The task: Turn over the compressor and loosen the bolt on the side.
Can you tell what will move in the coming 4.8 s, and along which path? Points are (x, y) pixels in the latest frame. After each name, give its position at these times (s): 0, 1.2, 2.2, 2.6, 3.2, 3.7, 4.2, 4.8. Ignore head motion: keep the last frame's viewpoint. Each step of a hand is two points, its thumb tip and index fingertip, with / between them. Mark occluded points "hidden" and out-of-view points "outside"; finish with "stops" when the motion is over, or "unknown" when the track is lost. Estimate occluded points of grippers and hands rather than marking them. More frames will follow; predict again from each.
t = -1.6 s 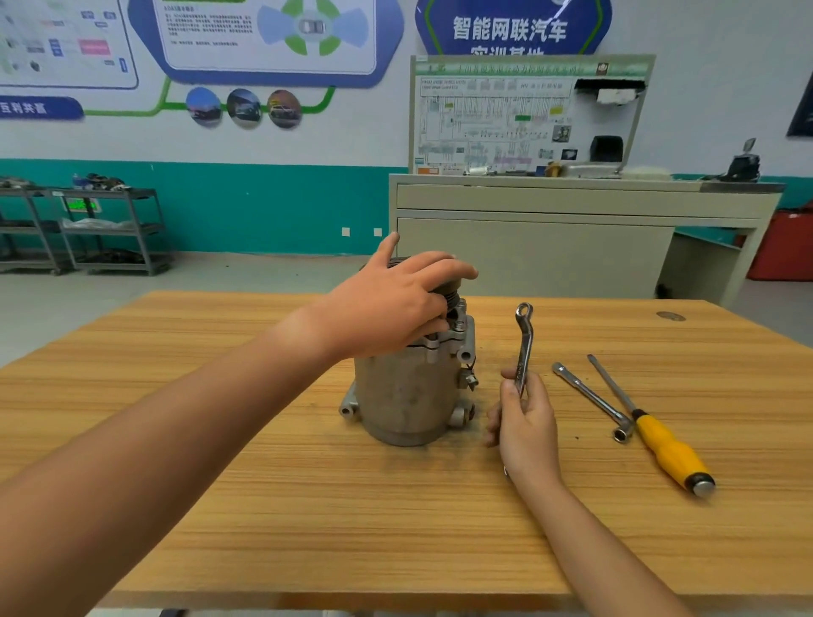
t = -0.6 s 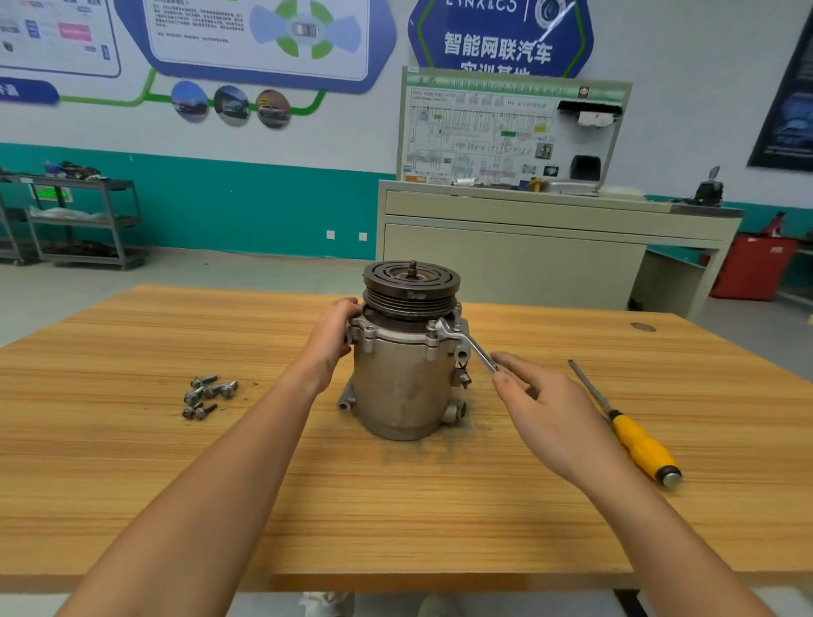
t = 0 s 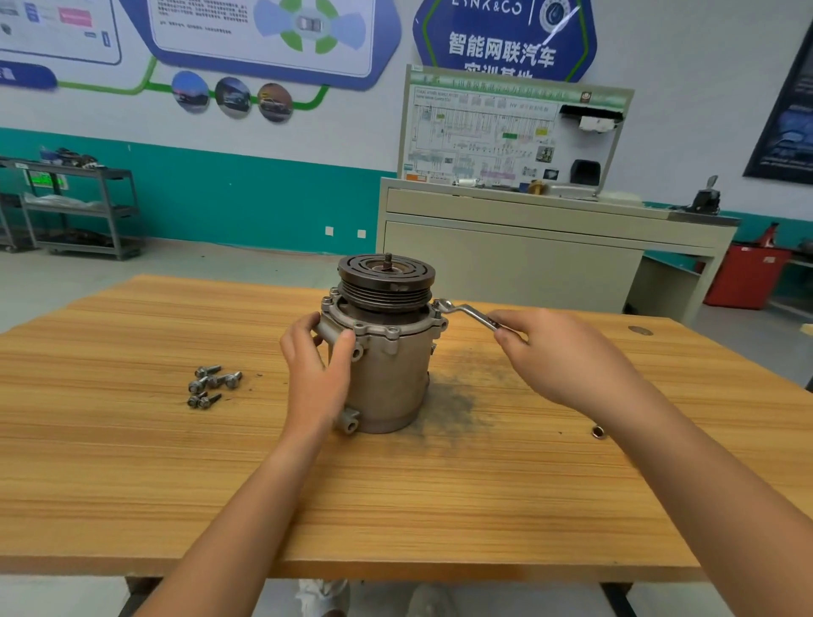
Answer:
offset ring wrench: (514, 332) (521, 311) (488, 281) (503, 245) (516, 324) (517, 281) (481, 274) (458, 337)
left hand: (347, 327)/(318, 307) (352, 363)/(336, 323) (343, 360)/(334, 326) (351, 365)/(335, 326) (352, 368)/(334, 326) (348, 364)/(337, 328) (355, 357)/(336, 324) (359, 347)/(341, 326)
right hand: (495, 321)/(483, 322) (501, 311)/(463, 271) (492, 284)/(475, 282) (503, 272)/(499, 226) (494, 315)/(476, 310) (496, 275)/(465, 266) (470, 265)/(463, 263) (418, 289)/(419, 305)

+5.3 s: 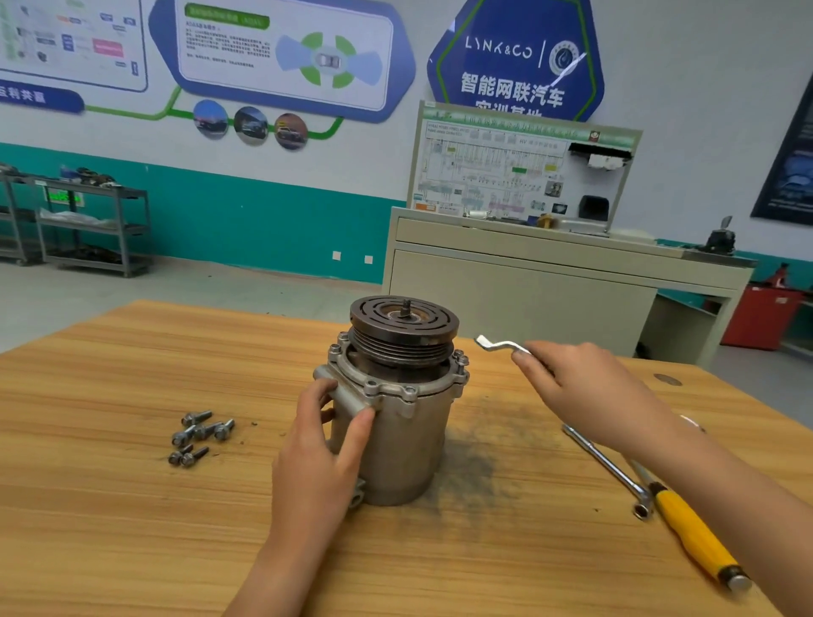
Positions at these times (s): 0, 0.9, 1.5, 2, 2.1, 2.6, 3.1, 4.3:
metal compressor with pulley: (398, 401) (395, 402) (398, 399) (395, 399) (399, 400) (457, 428) stops
offset ring wrench: (572, 375) (561, 360) (504, 288) (467, 384) (470, 390) (587, 491) (578, 517) (567, 518)
short steel flange bolt: (461, 361) (463, 361) (203, 460) stops
left hand: (374, 408)/(341, 377) (362, 425)/(339, 375) (348, 417)/(336, 367) (372, 412)/(330, 367) (366, 413)/(330, 363) (382, 360)/(393, 355) (446, 337)/(447, 330) (388, 357)/(387, 350)
right hand: (511, 352)/(520, 376) (501, 357)/(479, 334) (488, 284)/(475, 274) (427, 340)/(418, 356) (429, 339)/(424, 354) (539, 426)/(530, 431) (529, 437)/(543, 408) (479, 459)/(495, 413)

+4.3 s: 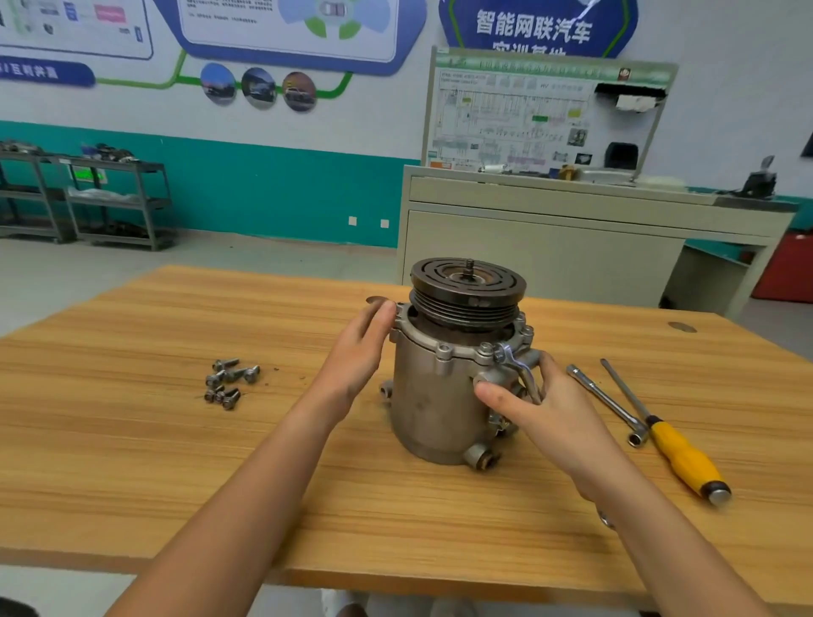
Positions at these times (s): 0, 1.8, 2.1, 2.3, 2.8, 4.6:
metal compressor with pulley: (456, 363) hidden (410, 345) stops

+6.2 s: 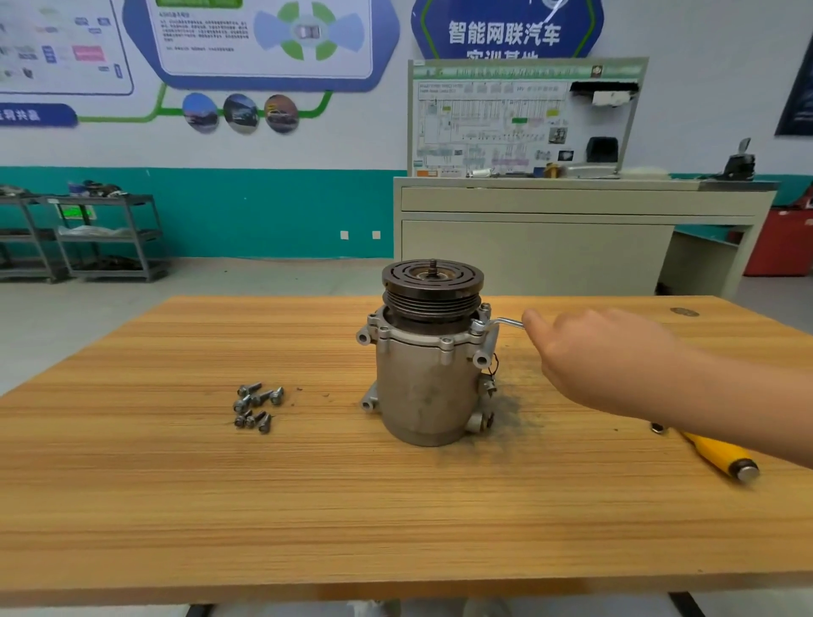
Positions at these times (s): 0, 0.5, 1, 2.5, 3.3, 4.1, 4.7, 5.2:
offset ring wrench: hidden hidden (571, 319) (576, 353) (582, 332) (565, 300) (575, 344) (579, 329)

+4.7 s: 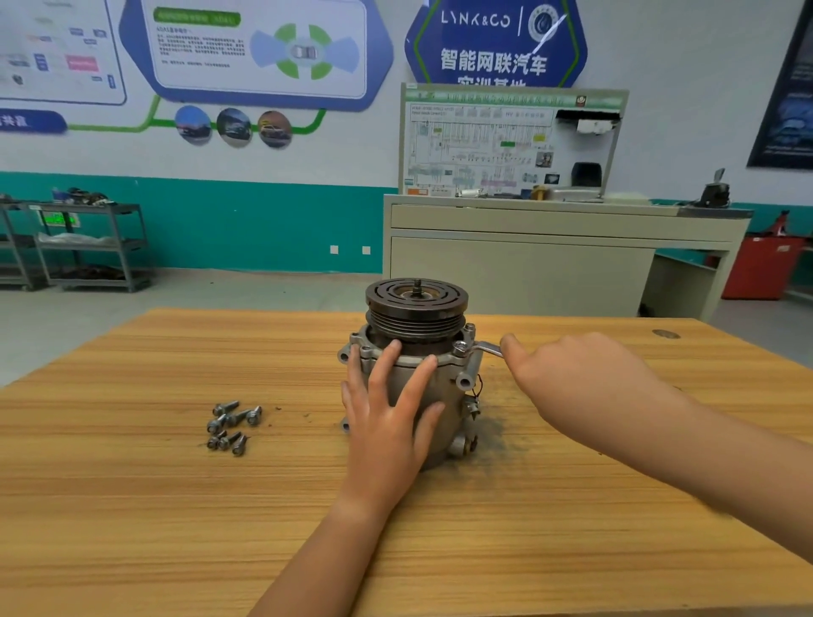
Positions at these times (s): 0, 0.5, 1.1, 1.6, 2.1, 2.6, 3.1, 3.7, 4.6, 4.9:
offset ring wrench: (559, 368) (564, 352) (504, 322) (542, 340) (479, 317) (554, 371) (558, 377) (535, 394) (561, 378) (565, 363)
right hand: (547, 354)/(490, 317) (539, 370)/(531, 331) (506, 324)/(499, 319) (533, 350)/(524, 333) (482, 317)/(475, 307) (535, 361)/(525, 356) (526, 372)/(502, 357) (539, 401)/(518, 365) (531, 366)/(500, 332) (530, 363)/(522, 377)

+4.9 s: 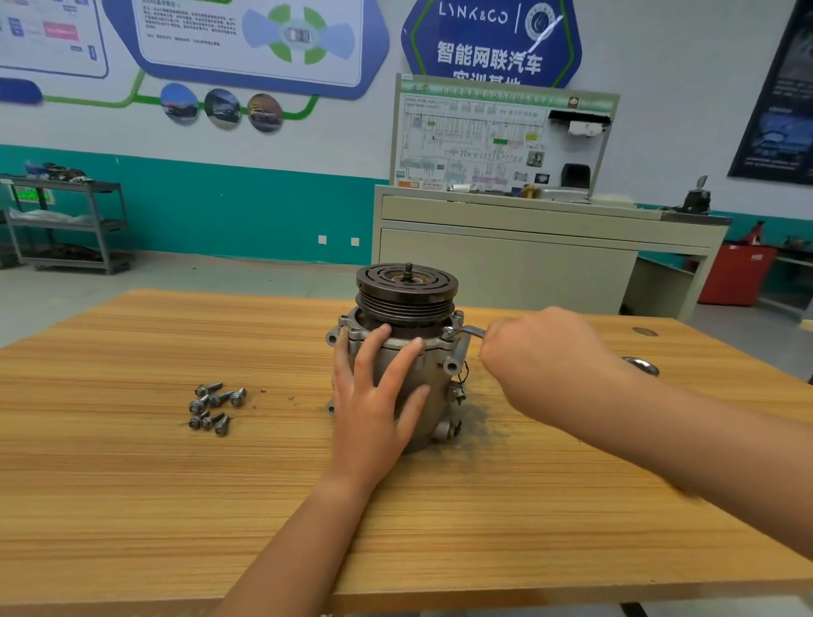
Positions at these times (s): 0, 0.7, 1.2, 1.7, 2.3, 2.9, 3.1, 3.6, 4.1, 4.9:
offset ring wrench: (550, 349) (521, 310) (516, 269) (544, 355) (554, 355) (553, 352) (547, 339) (473, 292) (554, 360) (552, 353)
left hand: (423, 380)/(414, 336) (422, 381)/(414, 338) (422, 379)/(412, 337) (423, 385)/(409, 335) (391, 370)/(343, 318) (358, 358)/(326, 316) (357, 358)/(330, 318) (359, 360)/(337, 316) (374, 365)/(348, 315) (375, 367)/(350, 316)
right hand: (516, 348)/(508, 361) (517, 312)/(500, 307) (501, 276)/(497, 244) (526, 341)/(485, 302) (487, 370)/(473, 300) (518, 367)/(534, 351) (528, 340)/(536, 344) (477, 280)/(468, 278) (528, 345)/(525, 349) (525, 348)/(497, 315)

